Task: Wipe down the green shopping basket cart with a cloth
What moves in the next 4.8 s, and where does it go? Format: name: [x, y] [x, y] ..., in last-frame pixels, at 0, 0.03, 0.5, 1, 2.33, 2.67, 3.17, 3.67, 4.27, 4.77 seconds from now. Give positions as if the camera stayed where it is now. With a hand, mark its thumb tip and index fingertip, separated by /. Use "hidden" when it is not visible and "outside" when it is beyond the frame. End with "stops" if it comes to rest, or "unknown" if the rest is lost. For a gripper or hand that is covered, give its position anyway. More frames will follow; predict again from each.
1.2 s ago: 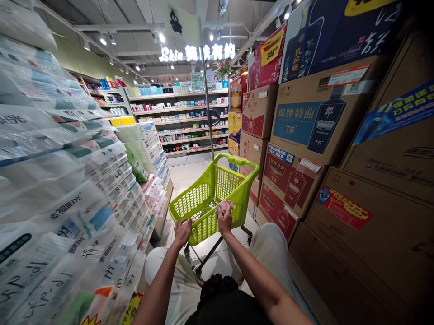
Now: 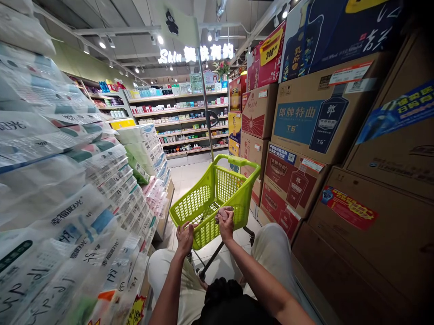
small pinkish cloth: [225, 214] [225, 215] [220, 223] [218, 218] [203, 226] [199, 224] [221, 216] [225, 210] [239, 188] [237, 188]
left hand: [191, 225]/[200, 226] [191, 225]/[200, 226] [191, 223]/[199, 223] [191, 222]/[198, 223] [185, 221]/[197, 224] [183, 221]/[195, 220] unknown
right hand: [221, 217]/[224, 215] [221, 217]/[225, 216] [218, 224]/[222, 221] [213, 222]/[215, 216] [204, 236]/[203, 227] [201, 239]/[200, 230] [217, 225]/[218, 218] [224, 216]/[225, 206] [238, 193]/[237, 189] [233, 198]/[232, 196]

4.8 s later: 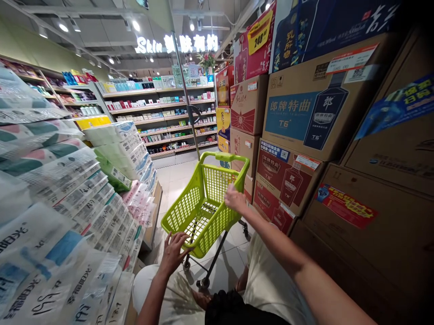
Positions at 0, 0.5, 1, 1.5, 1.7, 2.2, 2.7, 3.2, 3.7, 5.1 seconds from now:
small pinkish cloth: [231, 190] [216, 216] [227, 208] [227, 215] [227, 220] [235, 207] [234, 211] [227, 196] [236, 209] [234, 209]
left hand: [193, 245]/[194, 239] [199, 245]/[199, 237] [195, 238]/[196, 236] [205, 239]/[204, 236] [207, 240]/[206, 237] [204, 238]/[203, 240] [206, 237]/[205, 240] [203, 238]/[203, 242] [204, 240]/[204, 243] [209, 239]/[208, 238]
right hand: [227, 202]/[226, 199] [219, 217]/[218, 215] [224, 216]/[225, 212] [224, 227]/[225, 225] [225, 227]/[226, 226] [237, 217]/[233, 211] [235, 217]/[228, 209] [226, 200]/[221, 192] [235, 216]/[234, 204] [235, 213]/[227, 211]

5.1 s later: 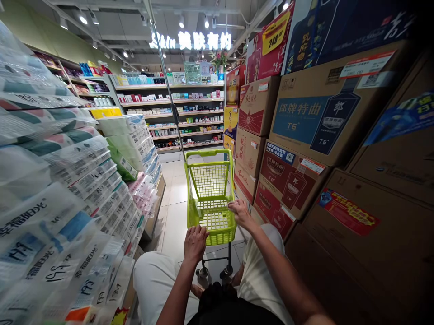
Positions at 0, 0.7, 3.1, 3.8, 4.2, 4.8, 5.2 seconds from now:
green shopping basket cart: [211, 197] [209, 193] [201, 192] [202, 192] [202, 192] [197, 193] [197, 194]
small pinkish cloth: [234, 206] [235, 203] [229, 223] [231, 223] [234, 216] [239, 206] [235, 222]
left hand: [207, 231]/[206, 231] [207, 227]/[206, 227] [210, 221]/[208, 229] [213, 221]/[211, 228] [218, 221]/[217, 227] [217, 223]/[217, 231] [208, 221]/[208, 229]
right hand: [235, 210]/[227, 207] [237, 210]/[228, 205] [232, 220]/[237, 217] [233, 219]/[237, 216] unknown

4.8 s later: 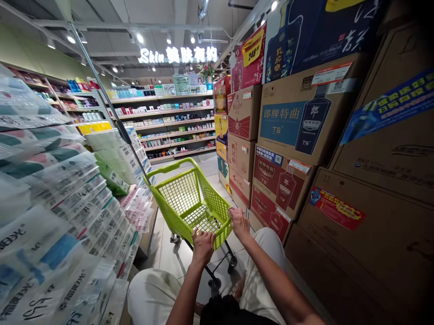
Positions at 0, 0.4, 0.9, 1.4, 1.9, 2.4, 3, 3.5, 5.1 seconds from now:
green shopping basket cart: [191, 204] [192, 205] [193, 204] [190, 204] [189, 204] [186, 207] [184, 209] [180, 209] [178, 215]
small pinkish cloth: [235, 214] [232, 231] [236, 219] stops
left hand: [214, 234]/[214, 242] [204, 232]/[205, 241] [214, 236]/[212, 240] [217, 233]/[217, 237] [209, 227]/[209, 225] [212, 228]/[211, 228] [205, 224]/[203, 224] [210, 222]/[206, 222] [206, 218]/[205, 221]
right hand: [231, 219]/[225, 216] [233, 229]/[235, 222] [234, 224]/[237, 216] [233, 228]/[234, 218] [233, 226]/[234, 216] [234, 228]/[236, 217] [235, 227]/[236, 215] [236, 230]/[236, 218] [235, 223]/[241, 213]

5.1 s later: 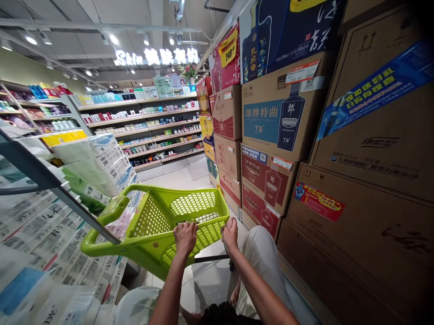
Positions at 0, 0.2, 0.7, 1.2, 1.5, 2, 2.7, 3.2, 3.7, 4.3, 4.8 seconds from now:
small pinkish cloth: [229, 224] [232, 221] [222, 217] [218, 219] [223, 216] [226, 214] [216, 217] [205, 221] [204, 219] [186, 223] [188, 221]
left hand: [196, 225]/[196, 228] [196, 225]/[196, 229] [196, 226]/[198, 228] [192, 233]/[199, 226] [187, 230]/[189, 230] [183, 234]/[187, 229] [172, 239]/[180, 230] [168, 243]/[176, 232] [164, 243]/[172, 229] [159, 244]/[167, 232] [145, 248]/[153, 234]
right hand: [227, 226]/[232, 215] [228, 226]/[230, 214] [227, 223]/[219, 215] [224, 223]/[216, 217] [227, 224]/[219, 215] [224, 223]/[218, 214] [213, 228]/[206, 219] [207, 228]/[201, 223] [206, 226]/[198, 219] [193, 228]/[185, 222] [183, 231]/[176, 225]

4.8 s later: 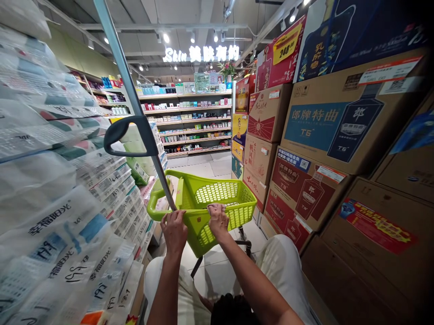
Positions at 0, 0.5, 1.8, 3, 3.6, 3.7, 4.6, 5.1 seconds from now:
small pinkish cloth: [215, 209] [191, 209] [255, 207] [251, 210] [253, 210] [243, 211] [232, 214] [219, 219]
left hand: [180, 221]/[186, 211] [172, 217]/[176, 211] [199, 203]/[197, 218] [204, 211]/[200, 221] [205, 212]/[201, 222] [204, 212]/[201, 222] [204, 210]/[201, 222] [202, 205]/[200, 213]
right hand: [211, 216]/[204, 209] [191, 217]/[185, 212] [252, 212]/[251, 203] [253, 215]/[250, 206] [251, 218]/[250, 209] [247, 219]/[244, 208] [232, 221]/[228, 214] [219, 222]/[214, 217]

